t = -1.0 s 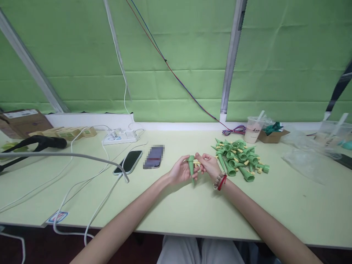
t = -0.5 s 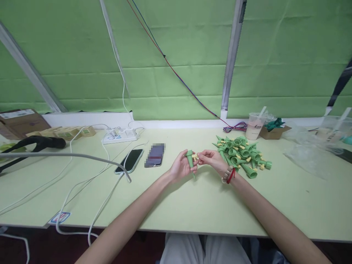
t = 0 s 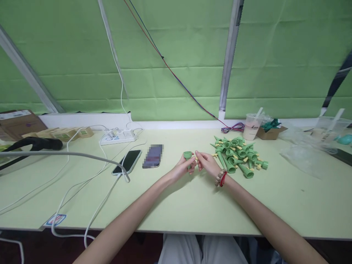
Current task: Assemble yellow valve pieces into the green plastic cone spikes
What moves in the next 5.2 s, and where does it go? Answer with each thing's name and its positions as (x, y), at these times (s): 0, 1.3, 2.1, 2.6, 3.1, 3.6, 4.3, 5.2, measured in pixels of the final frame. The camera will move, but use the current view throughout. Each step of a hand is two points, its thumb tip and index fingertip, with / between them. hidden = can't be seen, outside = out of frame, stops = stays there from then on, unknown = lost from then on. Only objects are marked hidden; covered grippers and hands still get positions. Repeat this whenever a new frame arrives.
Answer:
left hand: (195, 155)/(196, 158) (186, 148)/(193, 159) (184, 146)/(194, 157) (187, 150)/(193, 165) (183, 145)/(189, 158) (193, 156)/(193, 160) (195, 157)/(193, 151) (196, 159)/(194, 159)
right hand: (195, 152)/(197, 163) (194, 153)/(194, 164) (193, 155)/(197, 165) (191, 161)/(193, 167) (192, 158)/(191, 161) (194, 158)/(192, 161) (198, 149)/(199, 161) (195, 157)/(197, 164)

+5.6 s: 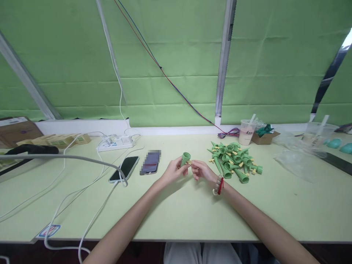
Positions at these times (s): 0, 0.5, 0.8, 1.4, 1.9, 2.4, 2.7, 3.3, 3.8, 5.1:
green cone spike with yellow valve: (185, 160) (186, 160) (186, 159) (186, 160) (186, 161) (187, 161) (188, 160) (206, 147) hidden hidden
left hand: (191, 164)/(189, 166) (192, 164)/(189, 168) (191, 163)/(189, 166) (192, 164)/(190, 167) (194, 165)/(192, 168) (193, 166)/(191, 168) (190, 166)/(190, 166) (193, 160)/(192, 162) (170, 154)/(169, 156) (151, 160)/(146, 163)
right hand: (191, 161)/(193, 169) (192, 161)/(196, 170) (192, 159)/(194, 168) (192, 160)/(194, 169) (192, 163)/(193, 167) (193, 160)/(197, 171) (191, 159)/(195, 169) (213, 141)/(209, 153) (218, 146)/(221, 152) (200, 194)/(197, 189)

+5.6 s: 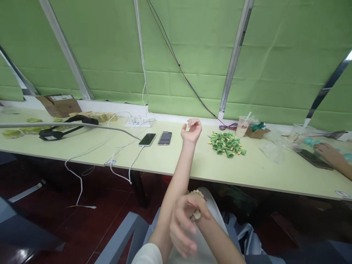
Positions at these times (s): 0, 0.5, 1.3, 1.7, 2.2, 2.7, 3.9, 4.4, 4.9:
green cone spike with yellow valve: hidden hidden hidden hidden hidden hidden hidden (232, 124) (188, 136)
left hand: (186, 124)/(187, 122) (185, 121)/(183, 123) (187, 135)/(193, 130) (188, 142)/(191, 133) (175, 148)/(176, 134) (160, 148)/(166, 142) (159, 149)/(162, 151) (165, 149)/(168, 153) (190, 138)/(191, 137)

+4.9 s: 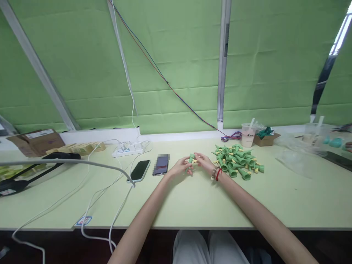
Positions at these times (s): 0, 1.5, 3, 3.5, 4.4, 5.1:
right hand: (193, 156)/(193, 156) (193, 161)/(193, 163) (194, 161)/(195, 162) (194, 163)/(195, 162) (196, 164)/(196, 162) (195, 160)/(194, 158)

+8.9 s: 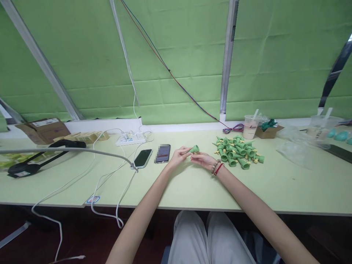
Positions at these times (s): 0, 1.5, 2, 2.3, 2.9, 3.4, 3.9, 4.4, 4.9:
left hand: (192, 153)/(194, 148) (190, 149)/(190, 143) (190, 151)/(192, 146) (190, 151)/(191, 147) (190, 151)/(193, 148) (192, 152)/(195, 148) (191, 151)/(194, 146) (193, 152)/(195, 150) (192, 150)/(193, 156)
right hand: (191, 155)/(192, 154) (195, 149)/(193, 149) (191, 152)/(193, 153) (190, 152)/(192, 154) (190, 154)/(191, 154) (193, 152)/(198, 153) (194, 148)/(193, 148) (191, 154)/(195, 152) (194, 149)/(190, 153)

